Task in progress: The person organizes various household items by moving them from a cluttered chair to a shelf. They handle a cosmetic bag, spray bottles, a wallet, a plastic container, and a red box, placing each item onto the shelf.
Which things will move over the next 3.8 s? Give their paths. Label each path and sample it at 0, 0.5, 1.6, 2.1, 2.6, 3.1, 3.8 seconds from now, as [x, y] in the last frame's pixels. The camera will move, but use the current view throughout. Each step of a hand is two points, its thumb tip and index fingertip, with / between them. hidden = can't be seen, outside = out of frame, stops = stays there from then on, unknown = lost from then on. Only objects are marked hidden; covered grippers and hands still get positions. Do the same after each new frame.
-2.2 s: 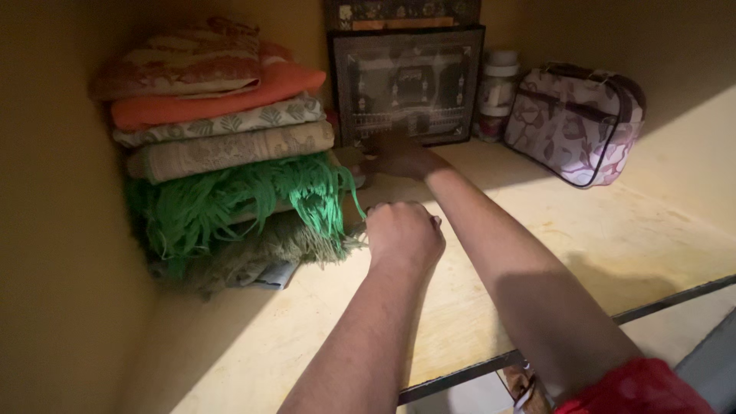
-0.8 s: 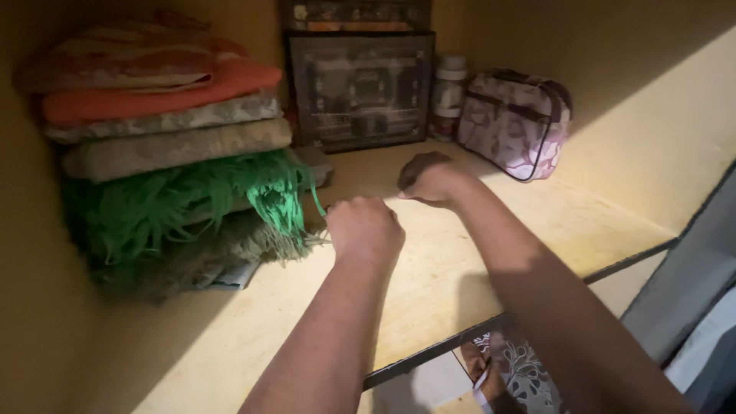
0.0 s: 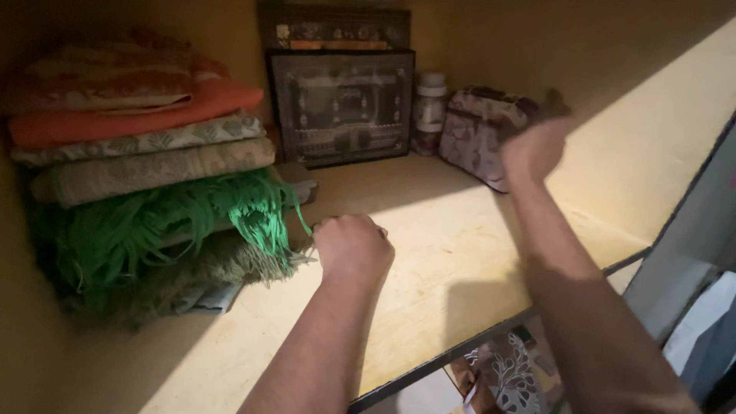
pink patterned cosmetic bag: [485, 136] [508, 126] [494, 139] [488, 141] stops
left hand: [378, 230]/[362, 243] [382, 230]/[362, 240] [382, 230]/[360, 239] [385, 229]/[357, 237] [411, 225]/[395, 213] [431, 241]/[410, 238] [464, 246]/[430, 211]
right hand: [505, 119]/[543, 93] [551, 142]/[564, 131] [565, 116]/[577, 124] [546, 130]/[549, 122] [470, 159]/[462, 151] [449, 196]/[455, 189] [490, 199]/[502, 194]

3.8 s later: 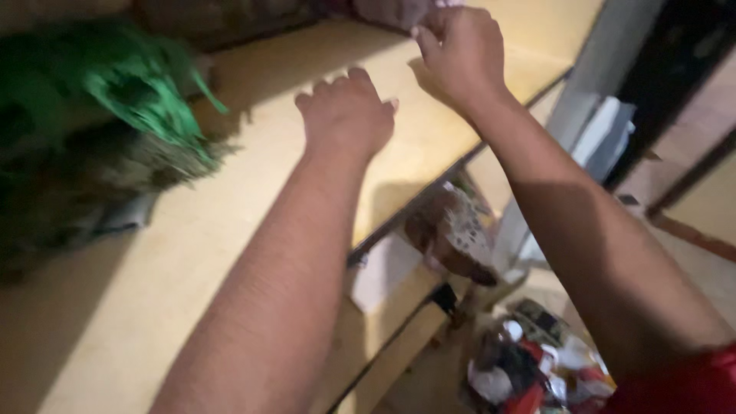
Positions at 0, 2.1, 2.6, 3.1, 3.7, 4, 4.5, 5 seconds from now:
black embroidered cap: [538, 320] [538, 320] [538, 320] [535, 298] [524, 295] [536, 294] [553, 292] [547, 287]
right hand: [414, 43]/[425, 36] [654, 371]/[651, 363] [626, 356]/[624, 350] [589, 317]/[590, 305] [560, 306]/[553, 297] [580, 303]/[578, 291] [567, 352]/[568, 340] [590, 363]/[589, 355]

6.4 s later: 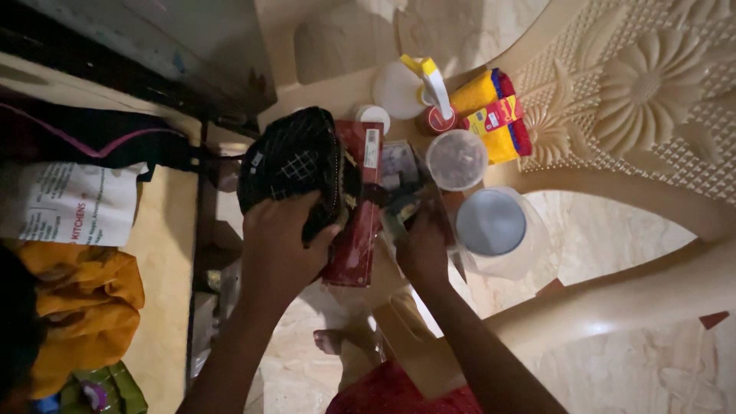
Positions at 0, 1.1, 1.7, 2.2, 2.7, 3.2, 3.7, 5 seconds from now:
black embroidered cap: [297, 170] [248, 178] stops
green Comfort bottle: [403, 219] [394, 159] [336, 69] [331, 99] [321, 105] [347, 97] [330, 64] [312, 115]
pink and white Pond's powder bottle: [416, 234] [416, 234] [416, 234] [416, 234] [416, 234] [416, 234] [416, 234] [403, 208]
left hand: [336, 228]/[316, 197] [398, 187]/[386, 101] [360, 73]/[325, 26] [316, 72]/[319, 40] [313, 84]/[318, 62] [369, 99]/[351, 69] [343, 52]/[310, 11] [334, 126]/[314, 87]
right hand: [403, 235]/[427, 197] [419, 88]/[385, 99] [391, 73]/[368, 131] [449, 153]/[459, 151] [424, 195]/[447, 194] [377, 168]/[400, 95] [469, 100]/[478, 58] [412, 230]/[425, 207]

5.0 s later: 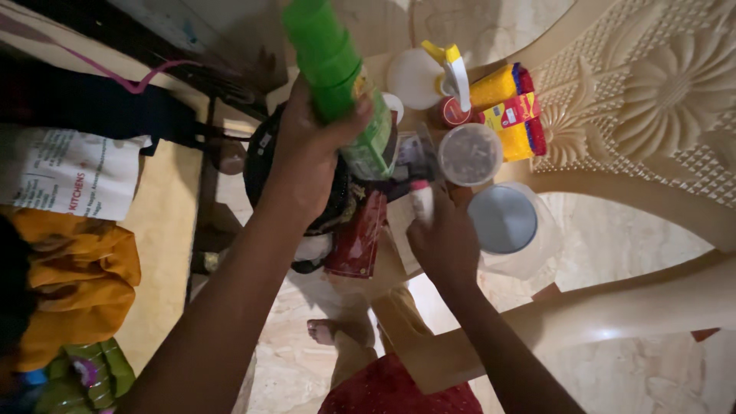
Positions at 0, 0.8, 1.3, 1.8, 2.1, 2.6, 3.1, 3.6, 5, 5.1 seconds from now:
green Comfort bottle: [343, 98] [373, 146] [370, 147] [355, 151] [353, 153] [353, 158] [359, 159] [361, 161] [368, 217] [365, 218]
pink and white Pond's powder bottle: [422, 202] [407, 117] hidden hidden hidden hidden hidden hidden hidden hidden
bunch of paper documents and cards: [401, 232] [401, 232] [401, 232] [421, 230] [419, 230] [416, 230] [429, 184] [416, 156] [470, 186] [456, 202]
left hand: [367, 111]/[347, 69] [394, 178]/[396, 140] [390, 183]/[394, 142] [373, 176]/[381, 139] [369, 178]/[377, 145] [370, 180]/[378, 148] [375, 183]/[379, 147] [380, 184]/[380, 142] [377, 245]/[397, 209] [375, 244]/[395, 207]
right hand: [424, 226]/[439, 203] [417, 136]/[407, 130] [464, 190]/[458, 179] [426, 247]/[425, 226] [416, 245]/[431, 217] [413, 238]/[440, 212] [438, 208]/[446, 182] [427, 172]/[447, 137] [502, 175]/[499, 144] [479, 183]/[482, 146]

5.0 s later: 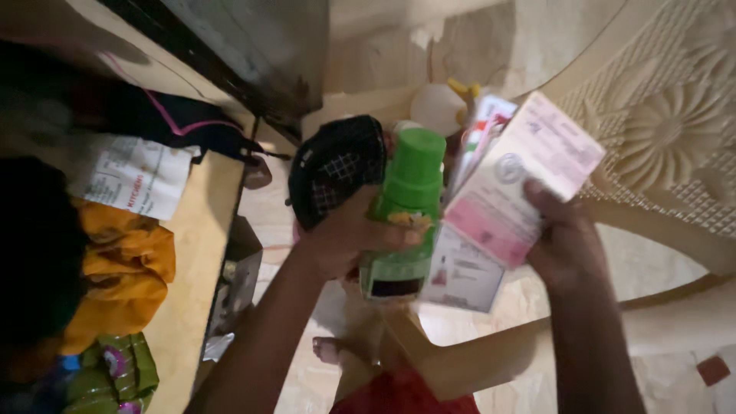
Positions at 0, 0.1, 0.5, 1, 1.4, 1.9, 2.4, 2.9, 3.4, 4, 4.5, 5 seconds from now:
green Comfort bottle: [405, 216] [403, 216] [322, 240] hidden hidden hidden hidden hidden hidden hidden hidden hidden
bunch of paper documents and cards: [506, 195] [493, 209] [482, 251] hidden hidden hidden hidden hidden hidden hidden hidden hidden
left hand: [413, 242]/[430, 212] [412, 241]/[429, 209] [329, 280]/[355, 157] unknown
right hand: [531, 189]/[528, 160] [509, 195]/[512, 161] [489, 226]/[499, 119] unknown

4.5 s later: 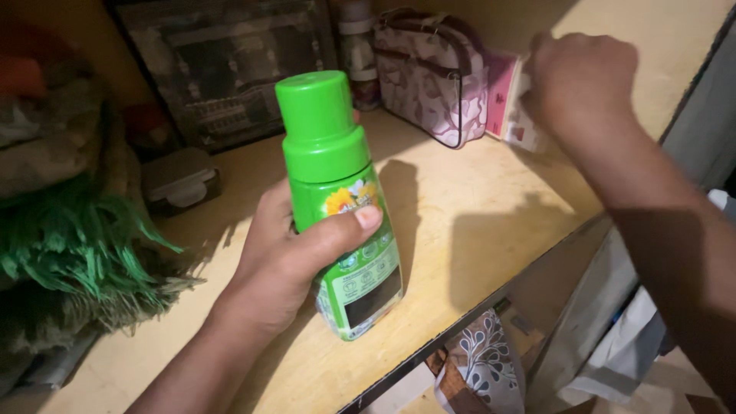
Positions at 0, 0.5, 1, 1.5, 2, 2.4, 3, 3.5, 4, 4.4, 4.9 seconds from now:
green Comfort bottle: [339, 207] [343, 206] [352, 203] [378, 196] [521, 109] [511, 116] [515, 109] [509, 103] [508, 98] [504, 93] [502, 93]
pink and white Pond's powder bottle: hidden [359, 119] [345, 135] [332, 152] [322, 182] [323, 179] [320, 178] [324, 178] [331, 183] [342, 187] [359, 198]
bunch of paper documents and cards: [509, 101] [502, 95] [526, 96] [526, 96] [526, 96] [526, 96] [526, 96] hidden hidden hidden hidden
left hand: [365, 218]/[369, 167] [370, 220]/[371, 181] [387, 219]/[376, 174] [408, 228]/[387, 173] [357, 202]/[366, 173] [354, 200]/[364, 173] [349, 209]/[361, 150] [343, 217]/[362, 149] [353, 221]/[364, 143] [365, 227]/[376, 145] [377, 238]/[318, 114]
right hand: [537, 96]/[549, 62] [537, 71]/[542, 52] [446, 192]/[444, 136] [375, 294]/[412, 199] [500, 160]/[507, 112] [506, 163]/[496, 115] [507, 156]/[507, 120] [509, 159]/[548, 117] [480, 162]/[534, 136] [475, 158]/[526, 138] [476, 157]/[529, 143]

